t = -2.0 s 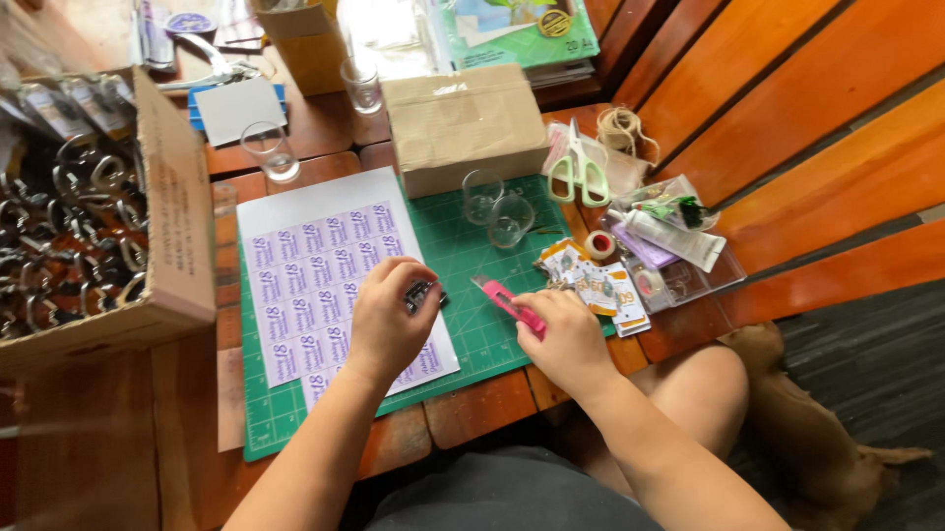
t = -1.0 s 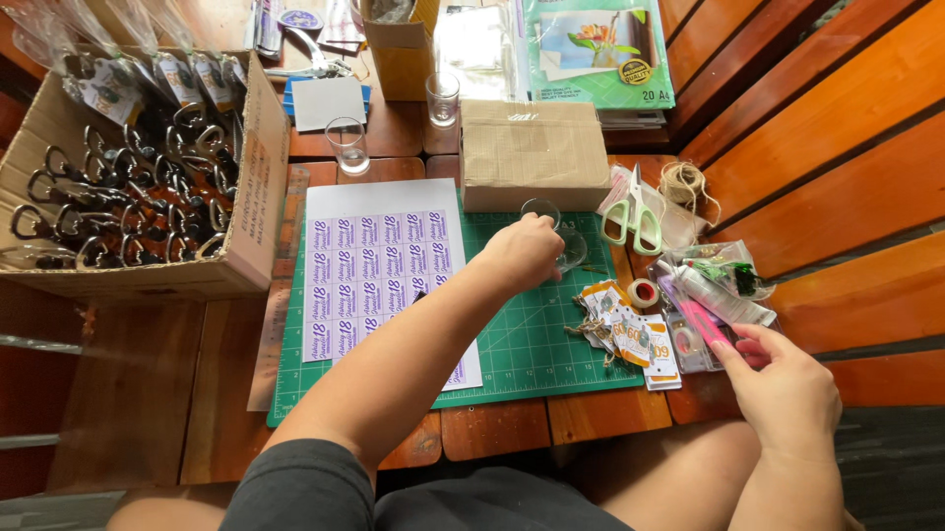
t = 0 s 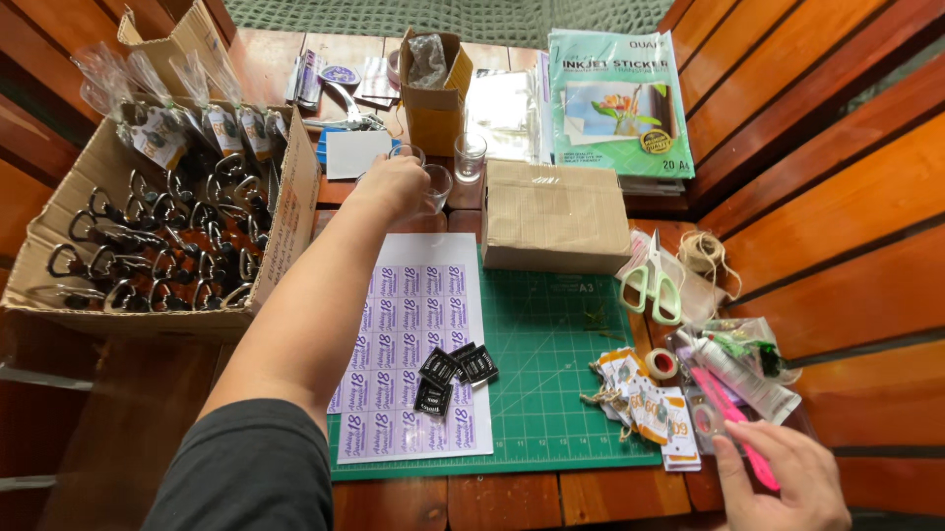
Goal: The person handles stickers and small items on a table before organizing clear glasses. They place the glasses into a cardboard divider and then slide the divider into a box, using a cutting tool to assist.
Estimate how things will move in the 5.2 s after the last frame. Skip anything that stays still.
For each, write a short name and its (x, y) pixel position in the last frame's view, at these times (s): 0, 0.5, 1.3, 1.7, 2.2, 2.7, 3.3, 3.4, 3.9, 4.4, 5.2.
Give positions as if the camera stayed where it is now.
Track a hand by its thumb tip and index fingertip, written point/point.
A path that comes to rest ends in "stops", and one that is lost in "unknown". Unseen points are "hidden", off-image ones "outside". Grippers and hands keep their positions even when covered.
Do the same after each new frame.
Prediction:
pink utility knife: (735, 422) (735, 421) (735, 421) (735, 421) (735, 421) (735, 421) (735, 421) (735, 421) (736, 412) (738, 418) (608, 255)
small cardboard box of shot glasses: (554, 215) (554, 215) (557, 216) (553, 219) (565, 206) (524, 250) (531, 252) stops
clear shot glass: (408, 161) (405, 168) (401, 179) stops
left hand: (436, 212)/(424, 202) (438, 220)/(425, 202) (532, 277)/(476, 247) (544, 282)/(475, 257) (522, 241)/(460, 213) (493, 236)/(463, 219) (347, 355)/(326, 350) (301, 375)/(277, 375) (397, 363)/(385, 360) (554, 295)/(534, 257) (567, 324)/(533, 253)
right hand: (721, 429)/(735, 421) (673, 420)/(679, 415) (600, 170)/(614, 173) (588, 160)/(596, 174) (632, 167)/(652, 171) (578, 279)/(588, 273) (587, 297)/(597, 282) (586, 311)/(596, 295) (733, 434)/(746, 425) (742, 436)/(742, 412) (608, 260)/(608, 251)

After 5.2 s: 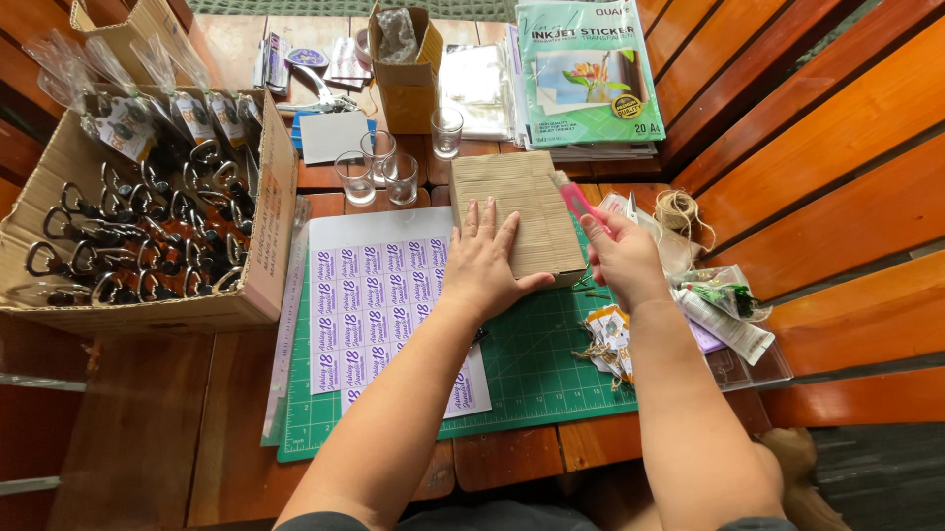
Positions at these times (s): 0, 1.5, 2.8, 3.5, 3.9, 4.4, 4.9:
pink utility knife: (586, 214) (551, 196) (775, 371) (754, 367) (746, 360) (783, 362) (783, 362)
left hand: (552, 282)/(515, 218) (552, 279)/(515, 216) (554, 277)/(516, 212) (553, 278)/(517, 212) (558, 285)/(527, 215) (518, 263)/(520, 222) (462, 232)/(450, 204)
right hand: (587, 218)/(587, 212) (561, 210)/(550, 187) (797, 400)/(774, 362) (769, 374)/(747, 359) (737, 352)/(718, 332) (588, 271)/(582, 259) (533, 230)/(552, 212)

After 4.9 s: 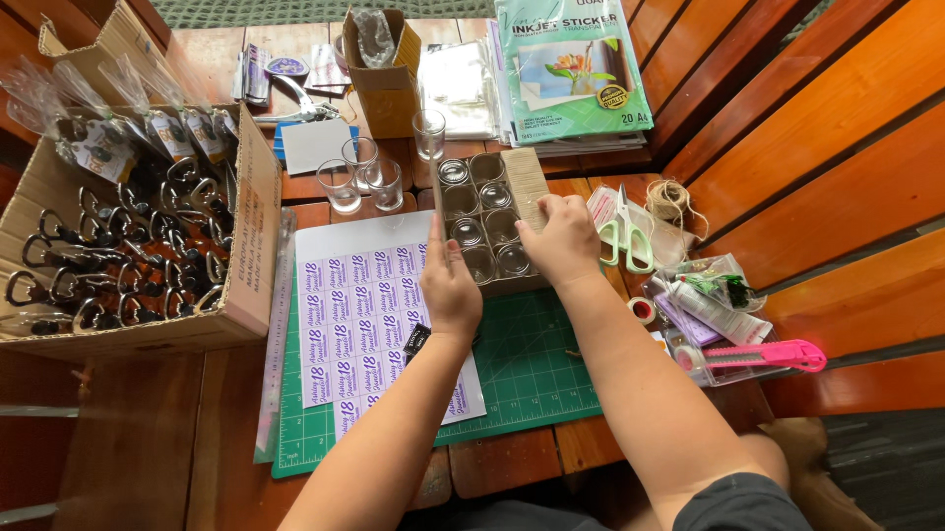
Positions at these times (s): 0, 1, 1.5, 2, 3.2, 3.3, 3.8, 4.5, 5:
left hand: (447, 236)/(433, 208) (452, 251)/(446, 243) (452, 251)/(448, 244) (451, 251)/(448, 246) (452, 251)/(446, 240) (453, 251)/(445, 240) (456, 247)/(448, 243) (439, 235)/(493, 252) (513, 262)/(504, 247)
right hand: (522, 229)/(540, 209) (547, 265)/(540, 262) (547, 269)/(544, 260) (538, 254)/(532, 252) (557, 253)/(528, 239) (560, 253)/(529, 236) (553, 253)/(533, 246) stops

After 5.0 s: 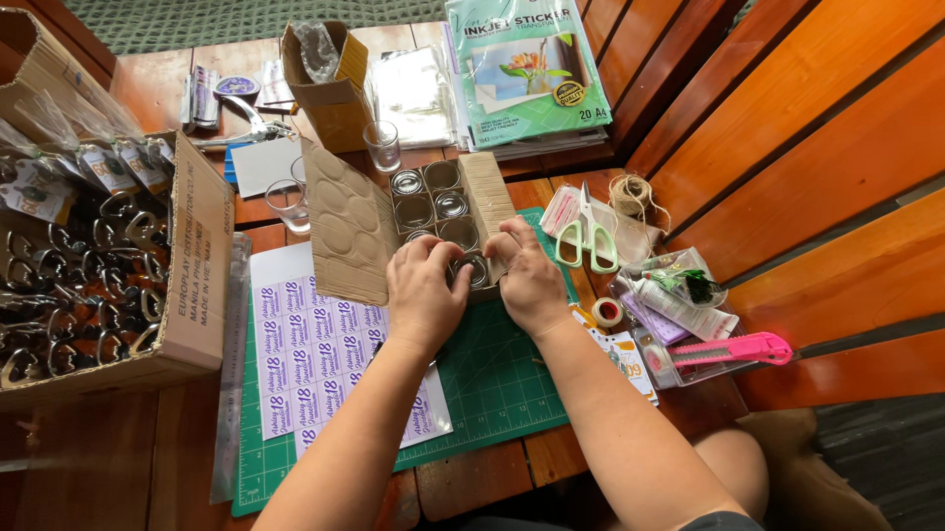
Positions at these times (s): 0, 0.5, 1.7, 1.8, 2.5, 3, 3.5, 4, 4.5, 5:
small cardboard box of shot glasses: (449, 227) (448, 226) (447, 233) (446, 233) (445, 229) (454, 233) (454, 228) (461, 218) (488, 199) (470, 186)
left hand: (468, 272)/(458, 257) (456, 268)/(458, 255) (430, 349)/(431, 344) (397, 341)/(388, 336) (453, 304)/(430, 267) (442, 285)/(394, 255) (453, 263)/(408, 251) (432, 216)/(426, 227) (433, 209)/(399, 229) (437, 211)/(408, 216)
right hand: (513, 265)/(489, 258) (522, 266)/(493, 257) (483, 258)/(476, 236) (485, 258)/(477, 238) (528, 220)/(522, 213) (496, 196)/(506, 221) (498, 197)/(509, 222) (548, 212)/(531, 231) (536, 201)/(538, 193) (522, 177)/(520, 178)

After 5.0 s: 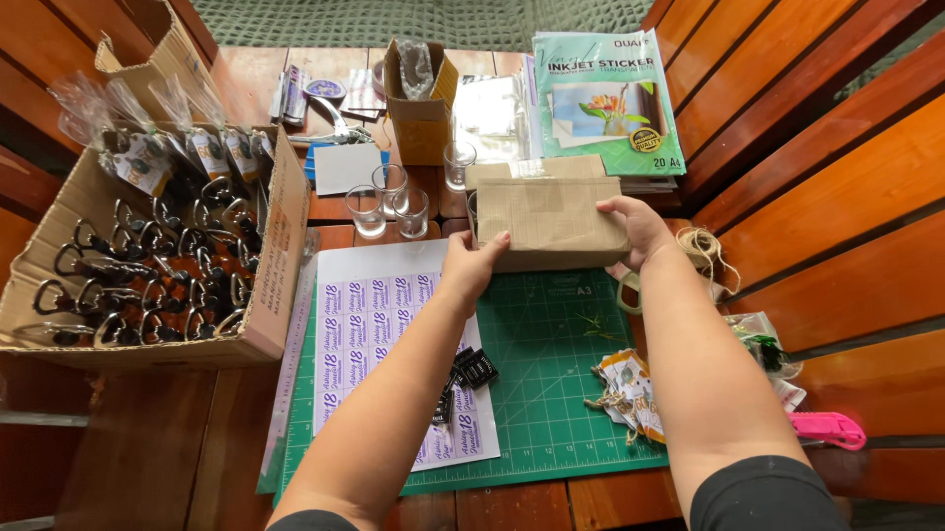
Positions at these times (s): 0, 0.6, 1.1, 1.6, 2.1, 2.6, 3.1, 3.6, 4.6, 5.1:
small cardboard box of shot glasses: (546, 214) (550, 217) (556, 216) (552, 231) (553, 235) (554, 231) (552, 226) (555, 229) (561, 233) (587, 156)
left hand: (513, 233)/(478, 233) (517, 233)/(485, 230) (488, 227)/(483, 220) (493, 294)/(475, 291) (501, 328)/(484, 302) (511, 303)/(491, 253) (480, 245)/(471, 247) (517, 168)/(513, 162) (585, 188)/(541, 180) (576, 145)/(541, 142)
right hand: (601, 212)/(595, 213) (608, 217)/(605, 212) (650, 177)/(633, 191) (627, 300)/(636, 272) (645, 323)/(644, 303) (620, 303)/(632, 254) (668, 265)/(654, 252) (573, 262)/(553, 263) (593, 251)/(563, 244) (622, 206)/(614, 203)

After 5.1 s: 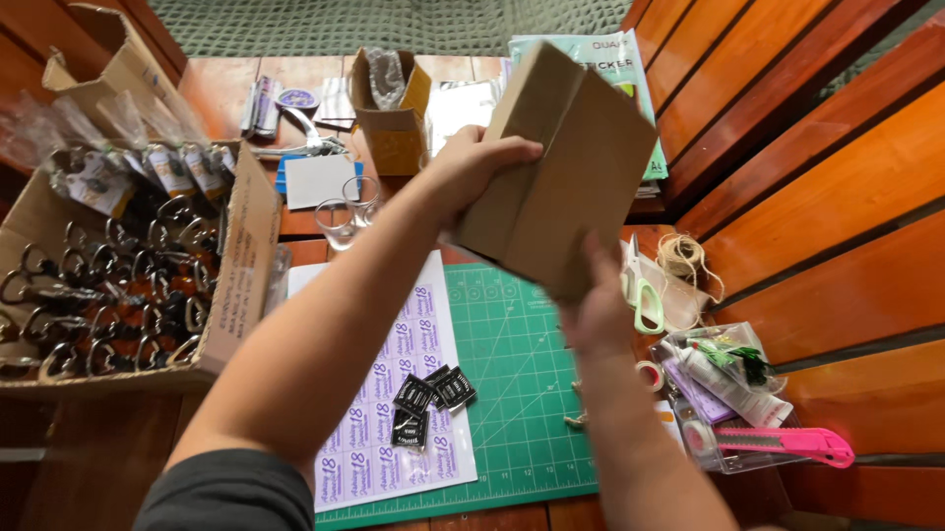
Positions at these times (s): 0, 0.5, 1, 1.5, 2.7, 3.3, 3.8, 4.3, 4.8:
small cardboard box of shot glasses: (557, 170) (548, 229) (513, 223) (517, 216) (524, 221) (519, 222) (517, 212) (507, 208) (507, 208)
left hand: (542, 159)/(510, 154) (570, 252)/(539, 271) (534, 229)/(517, 264) (536, 228)/(519, 260) (494, 256)/(455, 229) (505, 262)/(446, 213) (422, 361)/(388, 305) (277, 458)/(253, 425) (202, 466)/(190, 451)
right hand: (594, 221)/(587, 217) (601, 173)/(605, 168) (548, 175)/(553, 166) (553, 174)/(561, 159) (570, 238)/(579, 186) (573, 221)/(583, 194) (544, 126)/(563, 97) (495, 154)/(508, 151) (437, 164)/(445, 160)

